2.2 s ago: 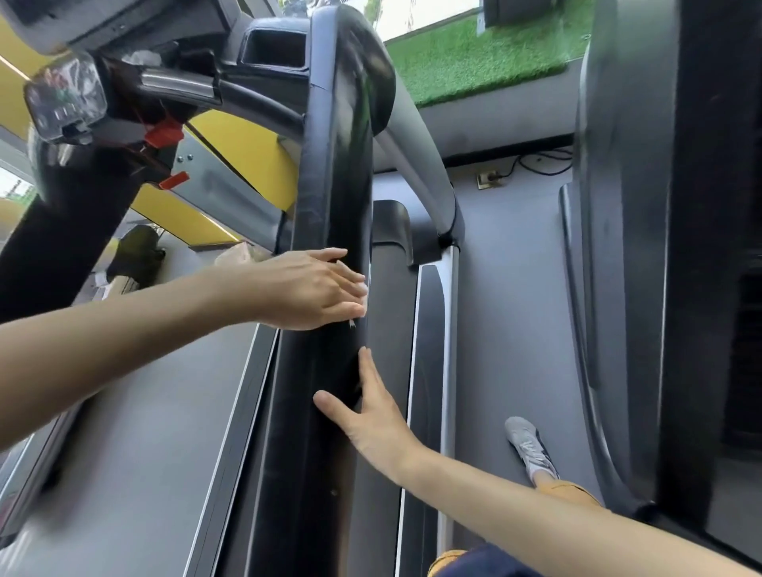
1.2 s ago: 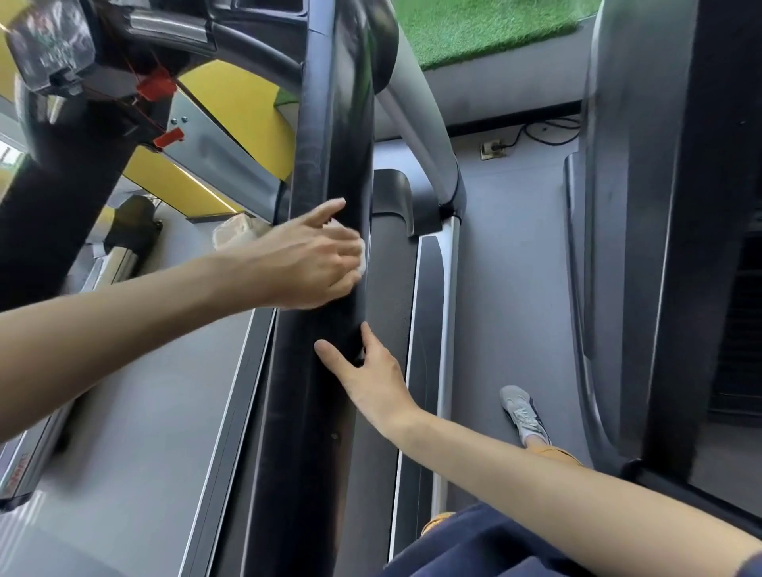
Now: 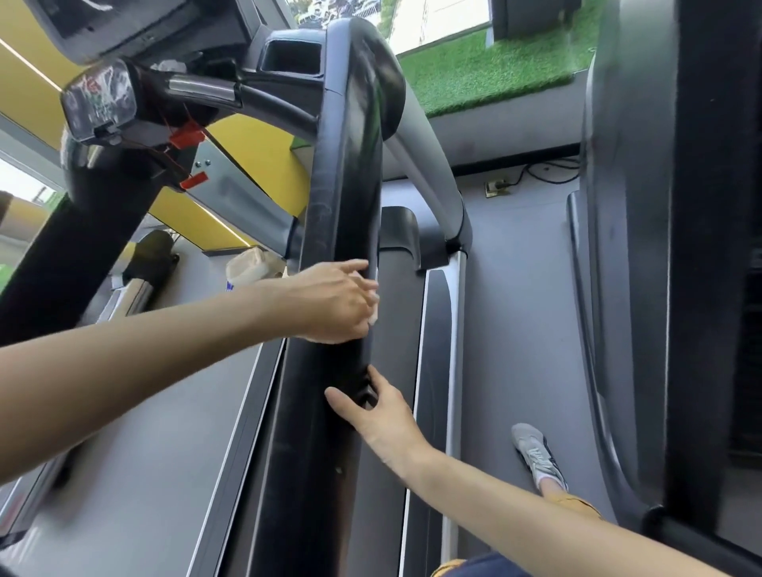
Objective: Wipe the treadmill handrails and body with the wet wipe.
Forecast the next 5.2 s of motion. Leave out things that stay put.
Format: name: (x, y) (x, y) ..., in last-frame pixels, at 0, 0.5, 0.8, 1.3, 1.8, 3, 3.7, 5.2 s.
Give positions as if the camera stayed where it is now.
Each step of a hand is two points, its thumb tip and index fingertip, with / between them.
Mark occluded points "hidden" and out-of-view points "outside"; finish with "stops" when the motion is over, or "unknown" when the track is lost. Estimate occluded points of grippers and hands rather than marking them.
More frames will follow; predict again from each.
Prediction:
folded white wet wipe: (373, 309) (370, 353) (379, 293) (374, 352) (368, 424) (358, 344) (350, 458) (375, 352)
left hand: (366, 316)/(360, 312) (350, 364)/(349, 371) (374, 297)/(377, 293) (371, 393)/(354, 377) (366, 447)/(355, 435) (344, 374)/(341, 356) (326, 485)/(328, 463) (361, 380)/(339, 366)
right hand: (320, 391)/(352, 361) (321, 390)/(351, 362) (337, 404)/(371, 364) (374, 439)/(349, 422) (370, 489)/(340, 472) (357, 496)/(341, 454) (370, 561)/(331, 506) outside/(334, 537)

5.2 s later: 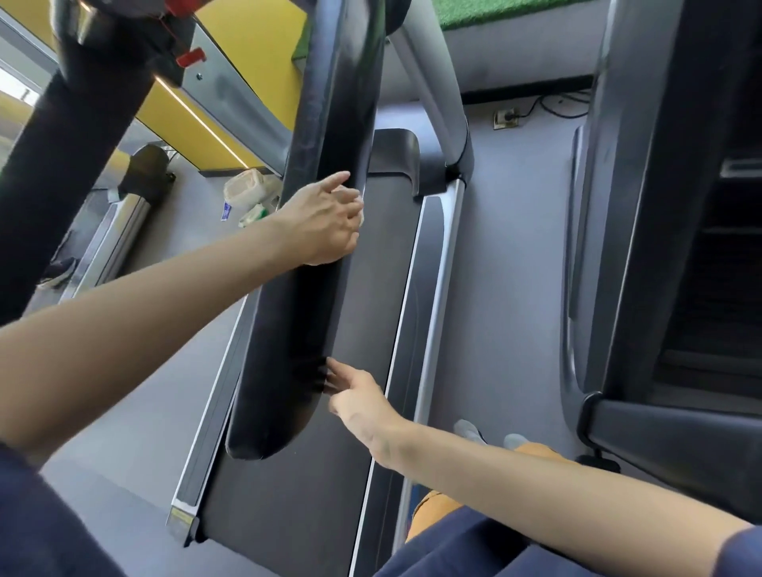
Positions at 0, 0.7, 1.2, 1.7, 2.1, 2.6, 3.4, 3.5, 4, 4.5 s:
folded white wet wipe: (361, 215) hidden hidden (301, 445) (281, 473) (170, 440) (272, 79) (288, 40) outside outside
left hand: (346, 234)/(329, 230) (341, 394)/(316, 379) (330, 372)/(323, 369) (273, 468)/(305, 443) (259, 464)/(280, 479) (153, 430)/(167, 443) (260, 96)/(261, 77) (278, 60)/(280, 39) outside outside
right hand: (345, 411)/(316, 360) (327, 448)/(304, 423) (348, 428)/(350, 387) (292, 461)/(292, 423) (285, 484)/(283, 453) (287, 427)/(252, 389) (275, 55)/(272, 52) (291, 29)/(291, 18) outside outside

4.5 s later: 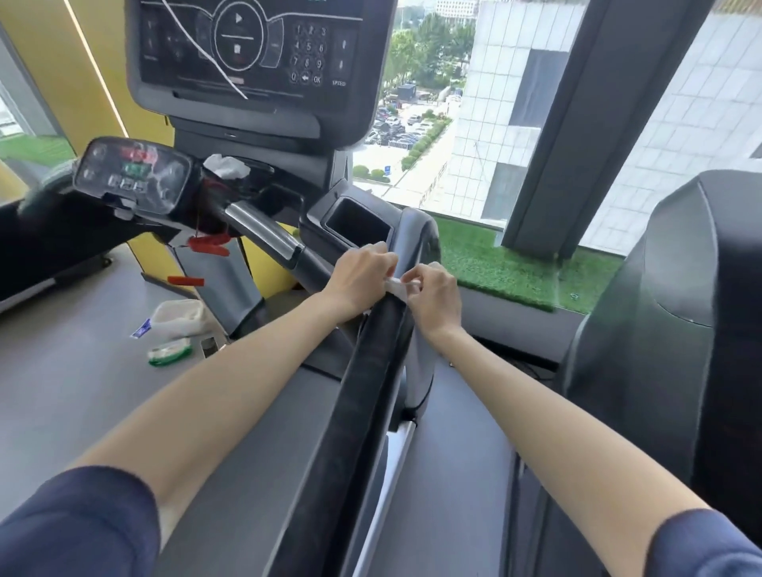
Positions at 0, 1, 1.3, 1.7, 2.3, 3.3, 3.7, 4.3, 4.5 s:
folded white wet wipe: (396, 288) (372, 357) (351, 408) outside outside hidden hidden hidden hidden
left hand: (380, 267)/(386, 272) (347, 344)/(358, 354) (323, 393)/(336, 403) (244, 572)/outside outside unknown
right hand: (411, 282)/(404, 282) (393, 362)/(383, 366) (373, 412)/(366, 417) outside outside unknown

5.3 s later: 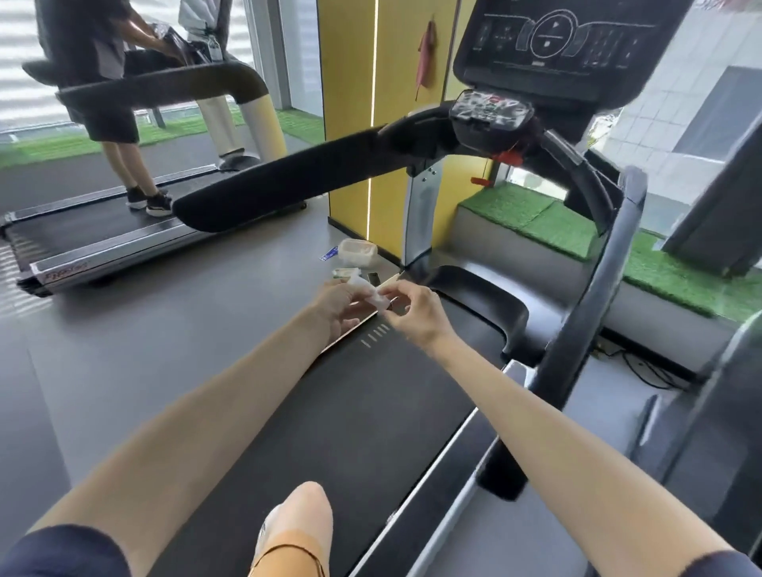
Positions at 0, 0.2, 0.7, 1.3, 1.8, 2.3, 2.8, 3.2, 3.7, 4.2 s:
folded white wet wipe: (368, 293) (355, 253) (370, 155) (461, 104) (494, 60) (507, 58) (507, 64) stops
left hand: (376, 300)/(373, 285) (354, 249)/(350, 248) (363, 160)/(364, 152) (452, 101)/(451, 91) (492, 52)/(493, 50) (506, 56)/(508, 59) (501, 67)/(506, 70) (503, 68)/(507, 63) (500, 60)/(503, 55) (500, 54)/(506, 60)
right hand: (378, 305)/(379, 297) (365, 252)/(365, 252) (389, 156)/(387, 150) (477, 112)/(479, 104) (502, 66)/(501, 67) (515, 62)/(513, 56) (520, 59)/(524, 61) (516, 64)/(519, 67) (529, 60)/(525, 63) (524, 54)/(522, 63)

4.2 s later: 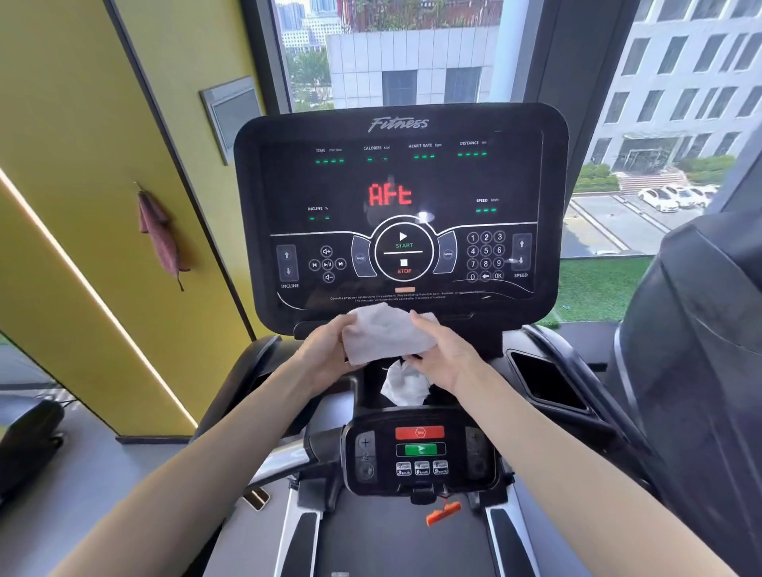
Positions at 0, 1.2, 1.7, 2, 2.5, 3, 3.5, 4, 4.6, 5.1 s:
folded white wet wipe: (387, 333) (387, 332) (388, 347) (362, 334) (389, 341) (388, 327) (393, 324) (385, 335) (395, 344) (402, 348)
left hand: (358, 317)/(371, 321) (344, 311)/(357, 309) (343, 299)/(348, 304) (374, 291)/(373, 296) (351, 308)/(379, 324) (340, 322)/(361, 320) (385, 311)/(376, 317) (376, 319)/(374, 308) (392, 317)/(391, 319) (409, 354)/(408, 339)
right hand: (404, 318)/(405, 325) (425, 307)/(414, 315) (429, 326)/(426, 330) (388, 331)/(383, 317) (402, 314)/(399, 307) (422, 310)/(412, 306) (434, 285)/(403, 279) (404, 335)/(433, 274) (404, 330)/(408, 336) (430, 347)/(415, 339)

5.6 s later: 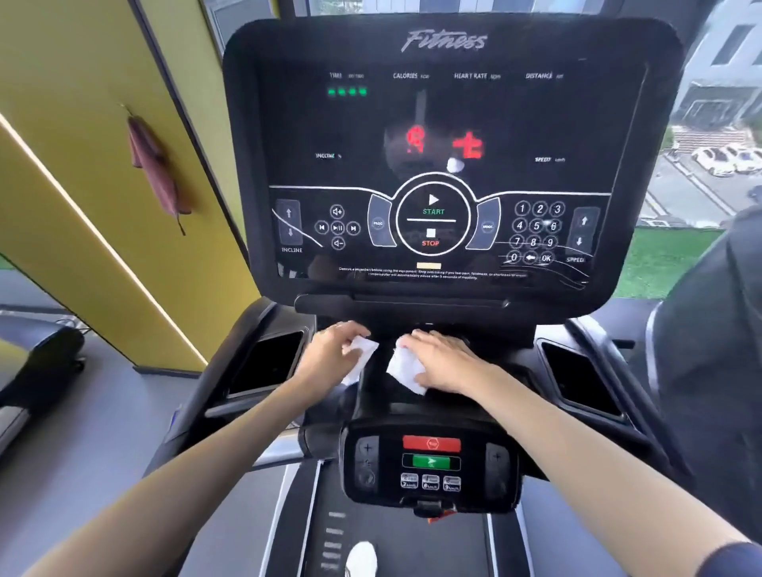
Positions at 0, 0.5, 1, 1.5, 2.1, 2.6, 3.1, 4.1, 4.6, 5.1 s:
folded white wet wipe: (360, 358) (396, 390) (395, 350) (394, 344) (415, 367) (416, 343) (439, 345) (451, 391) (426, 349) (393, 345)
crumpled white wet wipe: (406, 368) (449, 380) (460, 376) (455, 378) (473, 364) (487, 356) (490, 351) (487, 355) (483, 354) (477, 357)
left hand: (353, 351)/(366, 338) (367, 383)/(387, 395) (356, 367)/(394, 356) (362, 358)/(402, 346) (372, 367)/(419, 362) (377, 360)/(423, 342) (395, 361)/(446, 349) (399, 381)/(455, 397) (382, 353)/(435, 347) (355, 347)/(401, 343)
right hand: (421, 377)/(402, 346) (454, 385)/(445, 374) (458, 384)/(452, 365) (457, 382)/(450, 369) (471, 372)/(469, 356) (484, 361)/(490, 344) (487, 355)/(494, 340) (485, 360)/(486, 344) (481, 361)/(485, 343) (474, 363)/(476, 346)

